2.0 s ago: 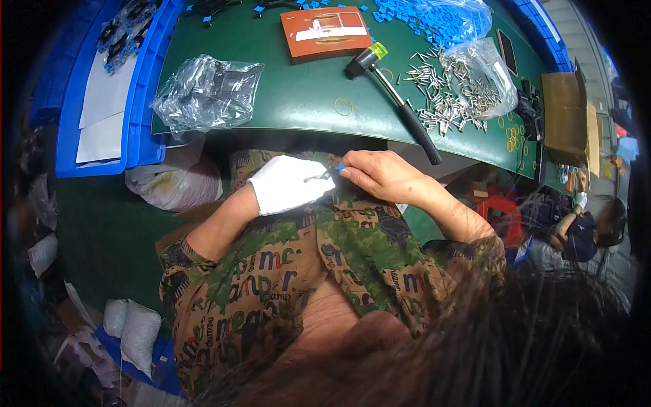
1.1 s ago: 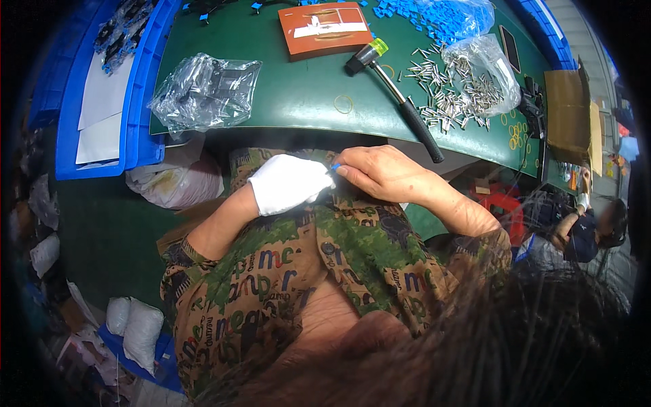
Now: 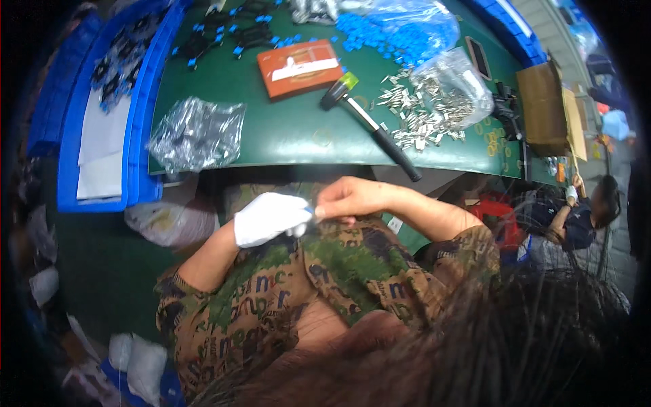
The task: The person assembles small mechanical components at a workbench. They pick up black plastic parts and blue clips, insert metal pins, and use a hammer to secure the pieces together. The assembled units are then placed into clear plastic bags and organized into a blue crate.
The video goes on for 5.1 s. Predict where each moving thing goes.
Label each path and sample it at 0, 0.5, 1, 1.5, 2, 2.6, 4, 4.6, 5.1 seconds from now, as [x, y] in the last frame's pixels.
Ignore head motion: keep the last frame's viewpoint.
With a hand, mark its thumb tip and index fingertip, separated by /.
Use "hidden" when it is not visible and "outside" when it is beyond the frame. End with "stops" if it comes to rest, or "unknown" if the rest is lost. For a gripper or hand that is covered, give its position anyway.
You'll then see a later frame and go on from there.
black X-shaped plastic bracket: [297, 224] [298, 189] [313, 191] [313, 189] [312, 188] [303, 199] [301, 217] stops
small blue clip: [308, 210] [311, 210] [317, 219] [317, 215] [310, 212] [297, 217] [288, 236] stops
small metal pin: hidden hidden hidden [367, 104] [319, 165] hidden hidden [301, 183] [301, 181]
left hand: [304, 214]/[311, 221] [290, 193]/[301, 163] [307, 175]/[319, 169] [308, 175]/[320, 172] [313, 176]/[313, 171] [307, 184]/[309, 175] [300, 199]/[307, 203] [297, 199]/[303, 201] [296, 191]/[302, 200]
right hand: [317, 214]/[330, 223] [395, 111]/[397, 107] [390, 110]/[389, 103] [376, 110]/[371, 103] [329, 172]/[325, 169] [314, 178]/[309, 166] [320, 190]/[306, 182] [375, 109]/[371, 97] [360, 48]/[356, 44]

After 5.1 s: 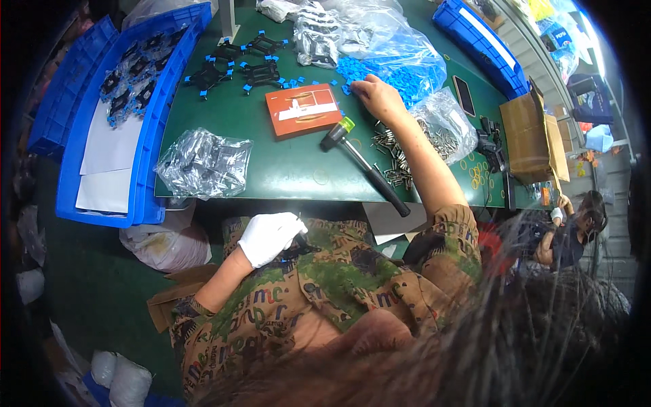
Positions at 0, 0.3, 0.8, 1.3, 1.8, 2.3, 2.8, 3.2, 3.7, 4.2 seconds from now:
black X-shaped plastic bracket: [297, 245] [299, 243] [298, 245] [298, 250] [305, 249] [306, 252] [286, 219] [300, 217] [307, 225] [310, 230]
small blue clip: [286, 261] [285, 261] [284, 261] [286, 264] hidden hidden hidden [282, 239] [283, 244] hidden
small blue clip: hidden hidden [357, 93] [340, 150] [313, 226] [311, 230] [302, 212] [324, 201] [331, 207] [336, 220]
left hand: [296, 224]/[300, 233] [300, 223]/[304, 233] [301, 226]/[302, 234] [307, 235]/[303, 238] [309, 235]/[306, 239] [312, 244]/[310, 248] [271, 234]/[287, 210] [295, 209]/[307, 194] [299, 216]/[309, 200] [305, 219]/[319, 208]
right hand: [357, 91]/[353, 87] [369, 101]/[364, 95] [357, 97]/[360, 94] [345, 157]/[350, 155] [321, 228]/[330, 228] [317, 237]/[328, 239] [357, 179]/[359, 173] [382, 150]/[382, 144] [377, 152]/[378, 147] [374, 154]/[373, 150]

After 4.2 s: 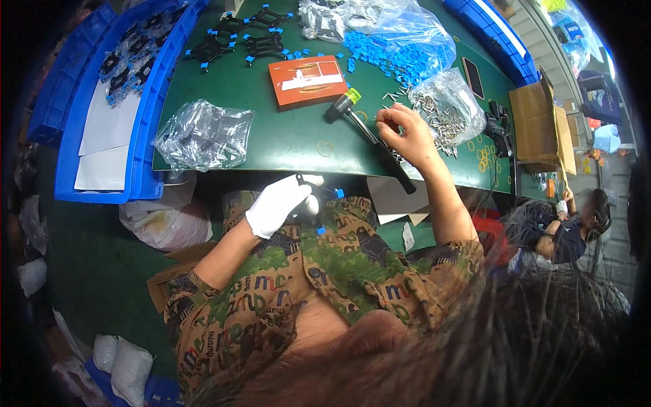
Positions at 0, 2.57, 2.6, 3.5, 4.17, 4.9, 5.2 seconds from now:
black X-shaped plastic bracket: [311, 203] [302, 221] stops
small blue clip: [339, 193] [316, 229] [315, 229] [313, 225] [315, 227] stops
small blue clip: hidden hidden hidden hidden [353, 70] [307, 195] [304, 198]
small metal pin: [378, 122] hidden hidden [301, 191] hidden hidden hidden
left hand: [306, 192]/[321, 181] [305, 203]/[298, 214] [307, 204]/[299, 216] [301, 200]/[303, 210] [304, 205]/[300, 214] [304, 206]/[294, 220] [303, 208]/[294, 222]
right hand: [380, 128]/[379, 123] [372, 93]/[371, 83] [376, 82]/[375, 75] [354, 74]/[347, 68] [354, 76]/[362, 75] [313, 198]/[317, 195] [312, 203]/[313, 199]

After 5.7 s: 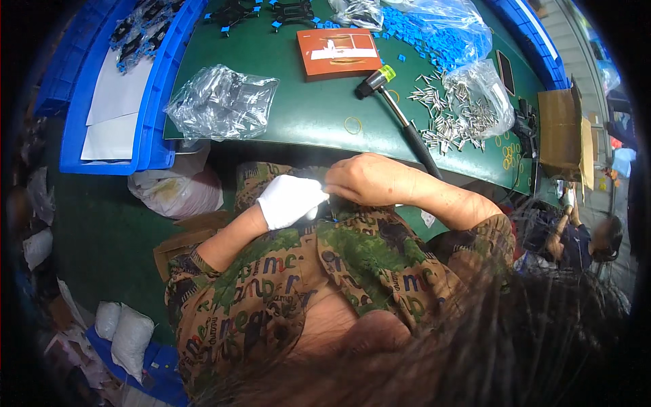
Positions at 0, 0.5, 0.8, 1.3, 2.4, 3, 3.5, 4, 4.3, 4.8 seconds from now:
black X-shaped plastic bracket: [321, 209] [314, 207] [308, 204] [300, 115] [351, 33] [329, 23] [308, 36] [346, 39] [351, 43] [351, 43]
mallet with black and yellow head: [401, 116] [401, 116] [401, 116] [395, 113] [407, 51] [423, 90] [415, 95] [416, 94] [417, 81] [466, 48]
small blue clip: [335, 221] [336, 214] [329, 215] [311, 138] hidden hidden hidden hidden hidden hidden
small blue clip: [323, 181] [320, 186] [305, 187] [279, 99] hidden hidden hidden hidden hidden hidden
left hand: [321, 198]/[317, 203] [314, 189]/[320, 198] [310, 174]/[312, 196] [295, 117]/[302, 96] [349, 40]/[344, 39] [332, 33]/outside [313, 40]/[302, 30] [348, 36]/[336, 32] [351, 45]/[339, 33] [353, 47]/[337, 37]
right hand: [332, 193]/[335, 185] [325, 202]/[344, 207] [357, 163]/[362, 169] [394, 124]/[405, 108] [406, 57]/[405, 42] [421, 93]/[417, 76] [413, 97]/[409, 82] [413, 96]/[409, 81] [415, 82]/[411, 68] [456, 52]/[449, 32]

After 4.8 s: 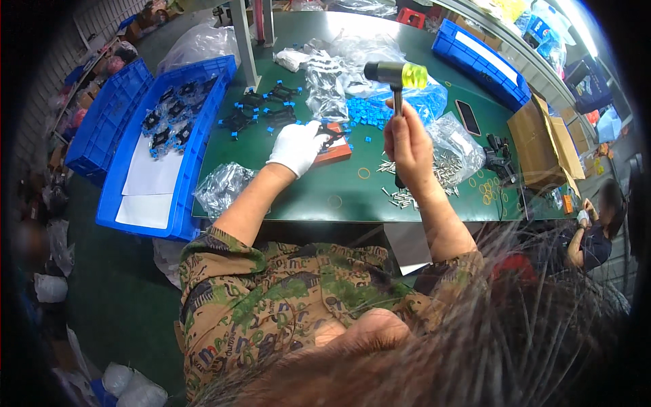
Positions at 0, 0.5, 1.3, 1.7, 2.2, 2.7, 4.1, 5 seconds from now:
black X-shaped plastic bracket: [325, 136] [312, 134] [247, 158] [256, 145] [252, 140] [246, 137] stops
mallet with black and yellow head: [399, 114] [372, 167] [352, 188] [353, 190] [350, 185] stops
clear plastic bag: hidden hidden hidden hidden [362, 84] [373, 66] [245, 137] [229, 133]
left hand: [327, 139]/[316, 133] [319, 133]/[309, 125] [248, 148]/[247, 137] [258, 138]/[251, 130] [257, 149]/[251, 137] [258, 157]/[253, 144] [239, 142]/[241, 138] [230, 113]/[233, 109]
right hand: [391, 120]/[386, 106] [366, 174]/[367, 165] [350, 191]/[361, 184] [354, 188]/[360, 179] [371, 86]/[372, 84] [380, 69]/[384, 61] [277, 147]/[271, 142] [267, 162]/[257, 150]

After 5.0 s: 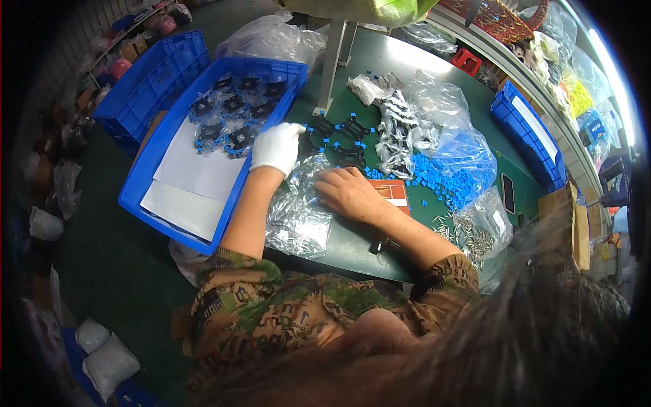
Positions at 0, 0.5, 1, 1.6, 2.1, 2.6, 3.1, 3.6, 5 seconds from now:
black X-shaped plastic bracket: [320, 179] [320, 179] [320, 179] [320, 179] [320, 179] [320, 179] [323, 182] [305, 165] [309, 185]
black X-shaped bracket with blue clips: [303, 143] [305, 138] [314, 172] [320, 175] [325, 173] [324, 174] [324, 178] [306, 161] [312, 181]
clear plastic bag: [307, 175] [306, 175] [319, 181] [319, 181] [319, 181] [319, 181] [324, 184] [307, 166] [310, 186]
left hand: [297, 136]/[300, 131] [298, 130]/[299, 115] [305, 164]/[301, 144] [311, 164]/[306, 147] [317, 167]/[322, 144] [319, 167]/[328, 149] [322, 169]/[330, 159] [295, 156]/[298, 144] [343, 151]/[337, 122]
right hand: [325, 201]/[319, 186] [326, 200]/[317, 186] [329, 201]/[322, 188] [359, 201]/[349, 189] [355, 209]/[344, 188] [356, 200]/[347, 191] [355, 200]/[346, 192] [403, 169]/[398, 160] [447, 146]/[441, 152]

